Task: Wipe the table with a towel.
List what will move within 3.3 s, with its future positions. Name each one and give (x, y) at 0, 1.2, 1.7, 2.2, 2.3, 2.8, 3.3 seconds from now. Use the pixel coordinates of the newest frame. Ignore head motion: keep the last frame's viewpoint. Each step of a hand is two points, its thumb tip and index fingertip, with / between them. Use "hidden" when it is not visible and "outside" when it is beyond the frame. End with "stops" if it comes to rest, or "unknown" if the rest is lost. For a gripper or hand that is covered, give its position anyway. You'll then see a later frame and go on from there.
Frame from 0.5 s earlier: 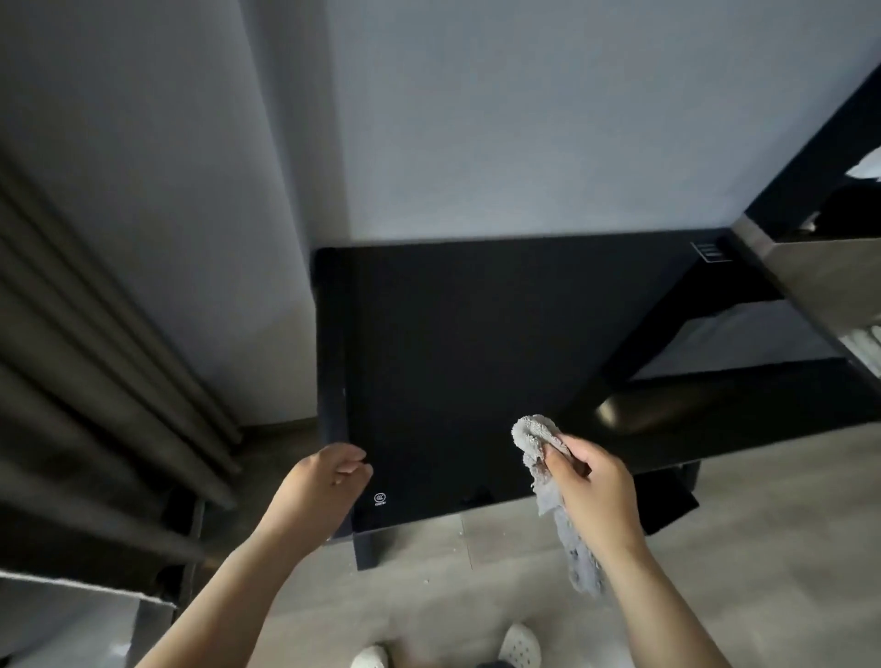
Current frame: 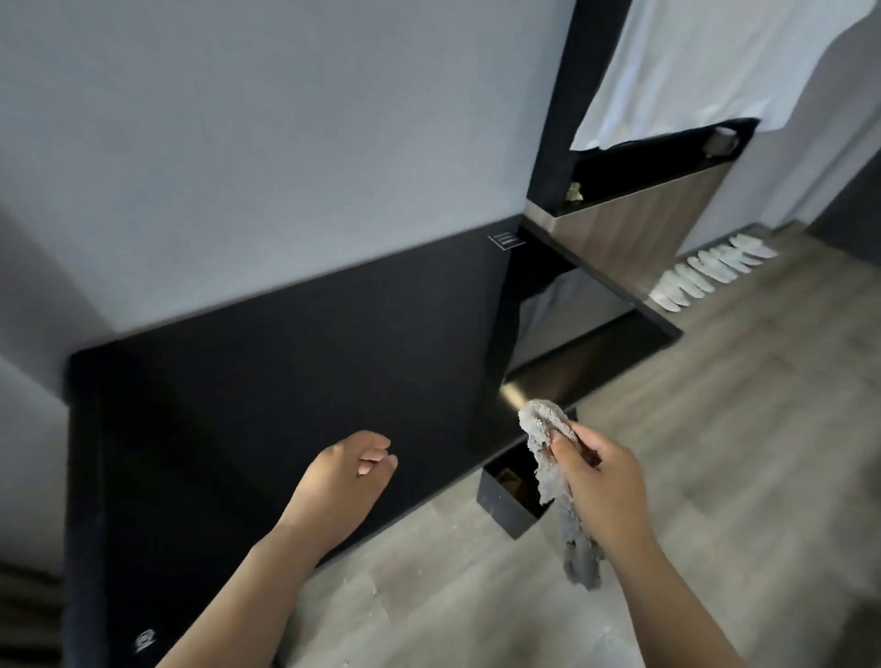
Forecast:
gray towel: (560, 475) (818, 301) (848, 252) (760, 205) (738, 197) (634, 184) (610, 178)
left hand: (389, 450)/(391, 438) (680, 283)/(677, 279) (724, 258)/(705, 253) (688, 224)/(671, 224) (677, 221)/(660, 221) (650, 219)/(639, 221) (644, 213)/(637, 219)
right hand: (555, 433)/(547, 420) (820, 275)/(816, 274) (841, 230)/(831, 228) (750, 192)/(742, 188) (731, 187)/(723, 184) (638, 182)/(626, 180) (618, 185)/(607, 180)

